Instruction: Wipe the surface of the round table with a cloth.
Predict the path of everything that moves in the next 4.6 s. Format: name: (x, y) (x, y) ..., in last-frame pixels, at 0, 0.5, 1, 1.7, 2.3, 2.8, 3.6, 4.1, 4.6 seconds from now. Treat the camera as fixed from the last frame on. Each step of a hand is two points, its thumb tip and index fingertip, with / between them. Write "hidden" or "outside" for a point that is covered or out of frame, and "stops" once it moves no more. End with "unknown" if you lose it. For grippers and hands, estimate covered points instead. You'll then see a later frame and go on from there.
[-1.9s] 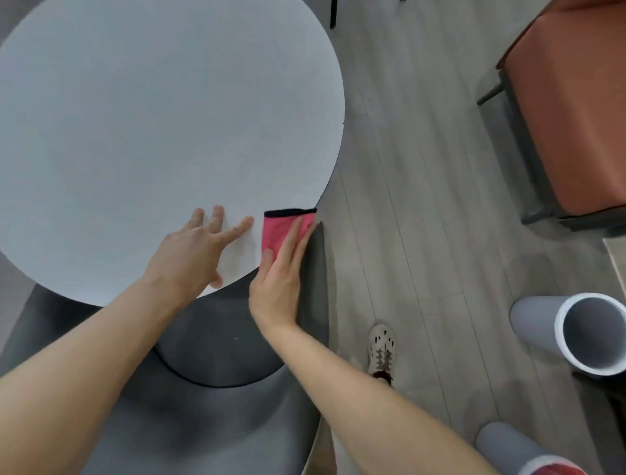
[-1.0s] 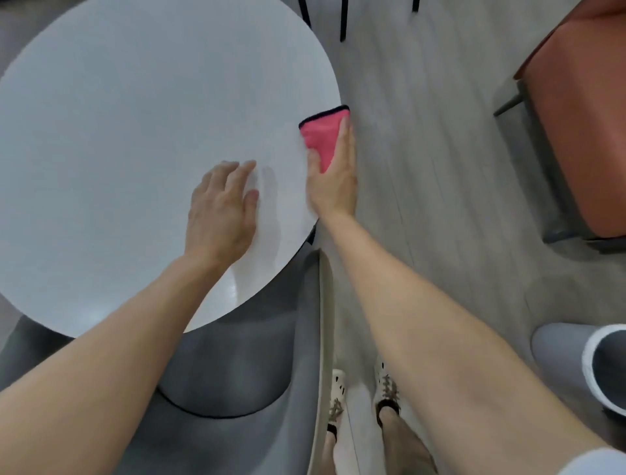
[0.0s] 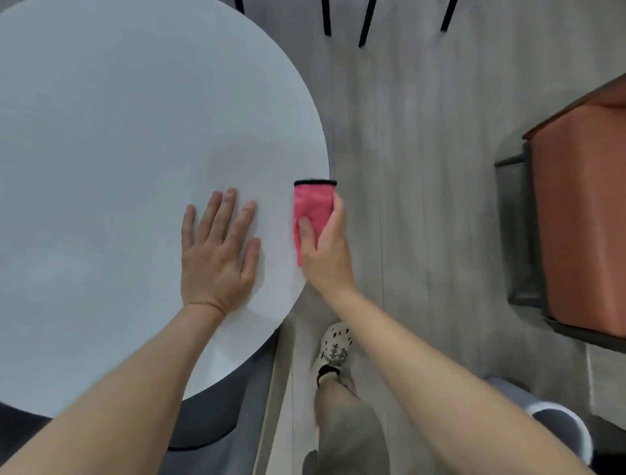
pink cloth with black trim: (313, 215) (314, 184) (303, 135) (269, 72) (235, 41) (204, 22) outside outside outside
left hand: (249, 237)/(245, 198) (251, 238)/(245, 200) (234, 190)/(235, 187) (186, 51)/(162, 36) (186, 55)/(162, 42) (185, 53)/(160, 39) (108, 25)/(79, 26) (111, 31)/(73, 29) (112, 29)/(75, 31)
right hand: (301, 214)/(328, 187) (315, 194)/(328, 154) (302, 142)/(313, 107) (270, 78)/(265, 41) (234, 40)/(229, 37) (204, 14)/(202, 28) outside outside outside

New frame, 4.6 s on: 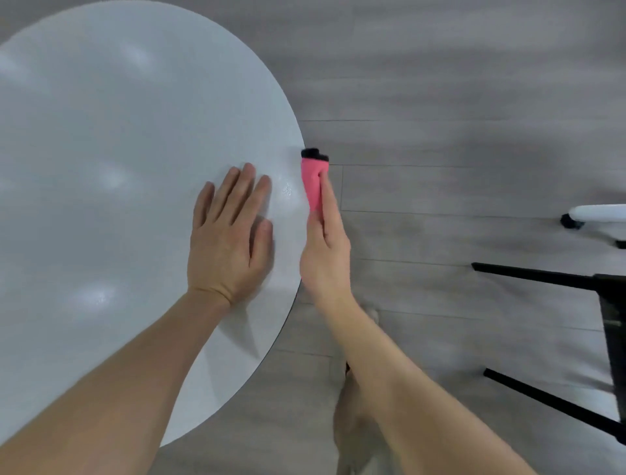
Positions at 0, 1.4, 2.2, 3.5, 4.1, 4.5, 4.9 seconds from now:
pink cloth with black trim: (314, 183) (266, 76) (208, 32) (77, 9) (33, 21) (18, 42) (75, 27)
left hand: (259, 217)/(259, 174) (194, 63)/(183, 46) (186, 52)/(165, 41) (167, 32)/(152, 46) (44, 68)/(21, 77) (44, 70)/(19, 79) (42, 67)/(21, 84)
right hand: (316, 213)/(322, 171) (284, 92)/(273, 66) (234, 38)/(199, 17) outside (29, 16)/(21, 26) (19, 40)/(9, 44) (79, 28)/(66, 30)

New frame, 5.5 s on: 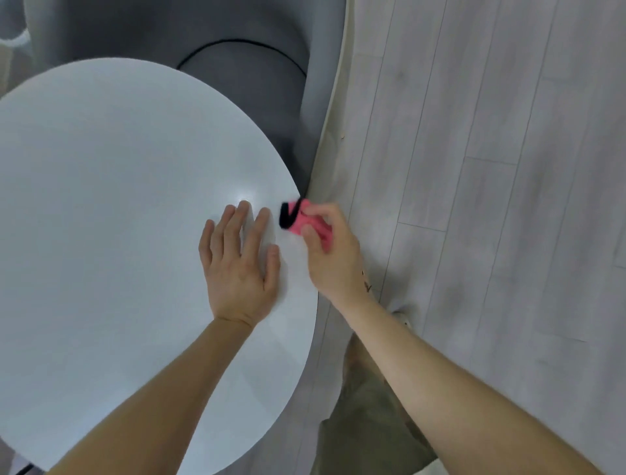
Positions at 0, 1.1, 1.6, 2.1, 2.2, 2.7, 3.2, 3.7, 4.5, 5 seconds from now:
pink cloth with black trim: (305, 222) (258, 136) (234, 112) (193, 89) (208, 98) (147, 75) (60, 75) outside (90, 115) (242, 211)
left hand: (264, 239)/(253, 208) (187, 126)/(164, 103) (189, 129)/(165, 108) (189, 124)/(169, 109) (187, 123)/(167, 108) (99, 122)/(80, 118) (91, 122)/(66, 125) (90, 120)/(68, 128) (140, 168)/(128, 174) (278, 267)/(210, 280)
right hand: (306, 229)/(301, 216) (273, 137)/(252, 126) (249, 106)/(230, 105) (202, 85)/(187, 85) (218, 94)/(201, 92) (152, 69)/(139, 69) (61, 68)/(46, 73) outside (94, 109)/(90, 111) (240, 215)/(226, 216)

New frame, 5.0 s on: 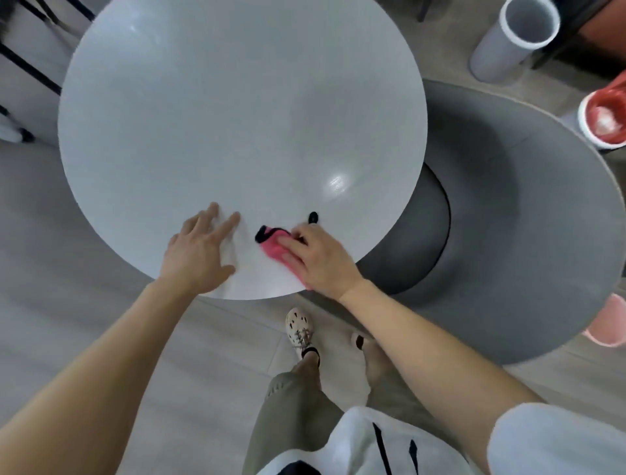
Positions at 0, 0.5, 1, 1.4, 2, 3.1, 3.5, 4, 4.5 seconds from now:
pink cloth with black trim: (286, 248) (254, 266) (223, 267) (77, 152) (85, 59) outside (407, 90) (260, 48) (303, 159)
left hand: (238, 265)/(236, 208) (231, 263)/(231, 215) (140, 285)/(140, 267) (75, 225)/(60, 199) (95, 117)/(84, 83) (200, 113)/(207, 85) (225, 118)/(234, 93) (194, 131)/(201, 106) (212, 161)/(217, 138)
right hand: (282, 247)/(285, 233) (280, 273)/(255, 258) (244, 253)/(219, 262) (81, 153)/(84, 151) (97, 71)/(76, 45) outside (385, 91)/(414, 72) (250, 62)/(259, 34) (299, 183)/(301, 150)

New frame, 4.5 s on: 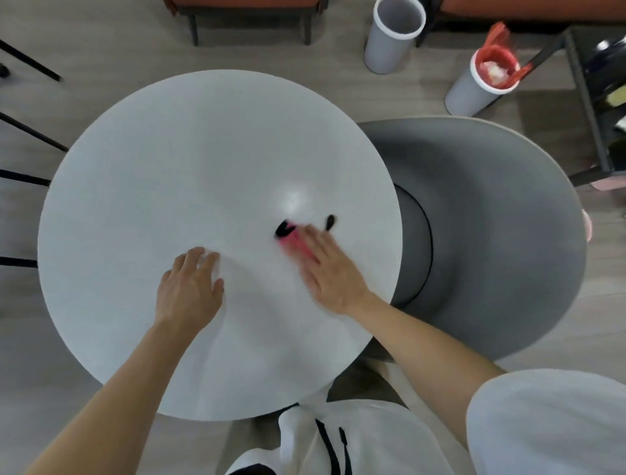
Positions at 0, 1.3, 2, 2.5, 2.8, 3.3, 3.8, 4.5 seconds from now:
pink cloth with black trim: (299, 243) outside outside outside outside outside hidden hidden
left hand: (218, 282)/(211, 258) outside outside outside outside unknown
right hand: (305, 264)/(294, 236) outside outside outside outside unknown

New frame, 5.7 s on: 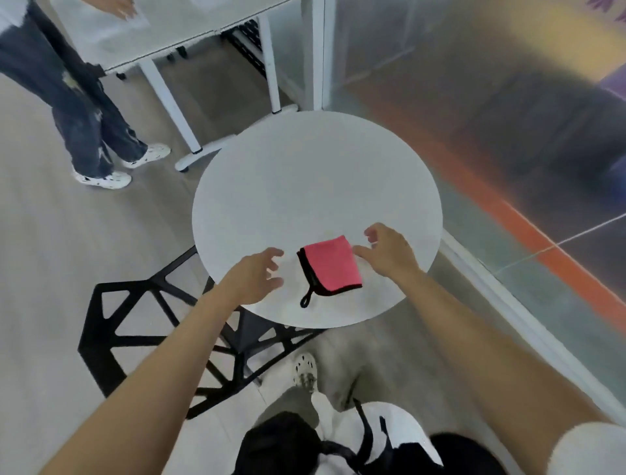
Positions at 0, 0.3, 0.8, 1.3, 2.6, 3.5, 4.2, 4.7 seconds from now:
pink cloth with black trim: (330, 266) (333, 266) (363, 247) (393, 184) (371, 285) (346, 174) (358, 165) (370, 221)
left hand: (283, 280)/(283, 254) (279, 301)/(276, 283) (361, 297)/(324, 292) (395, 282)/(347, 276) (367, 331)/(345, 322) (416, 241)/(361, 247) (417, 236)/(361, 251) (416, 242)/(362, 266)
right hand: (350, 248)/(365, 235) (334, 256)/(336, 260) (364, 257)/(343, 250) (381, 192)/(369, 176) (370, 310)/(343, 278) (345, 195)/(326, 170) (347, 179)/(336, 159) (381, 233)/(354, 235)

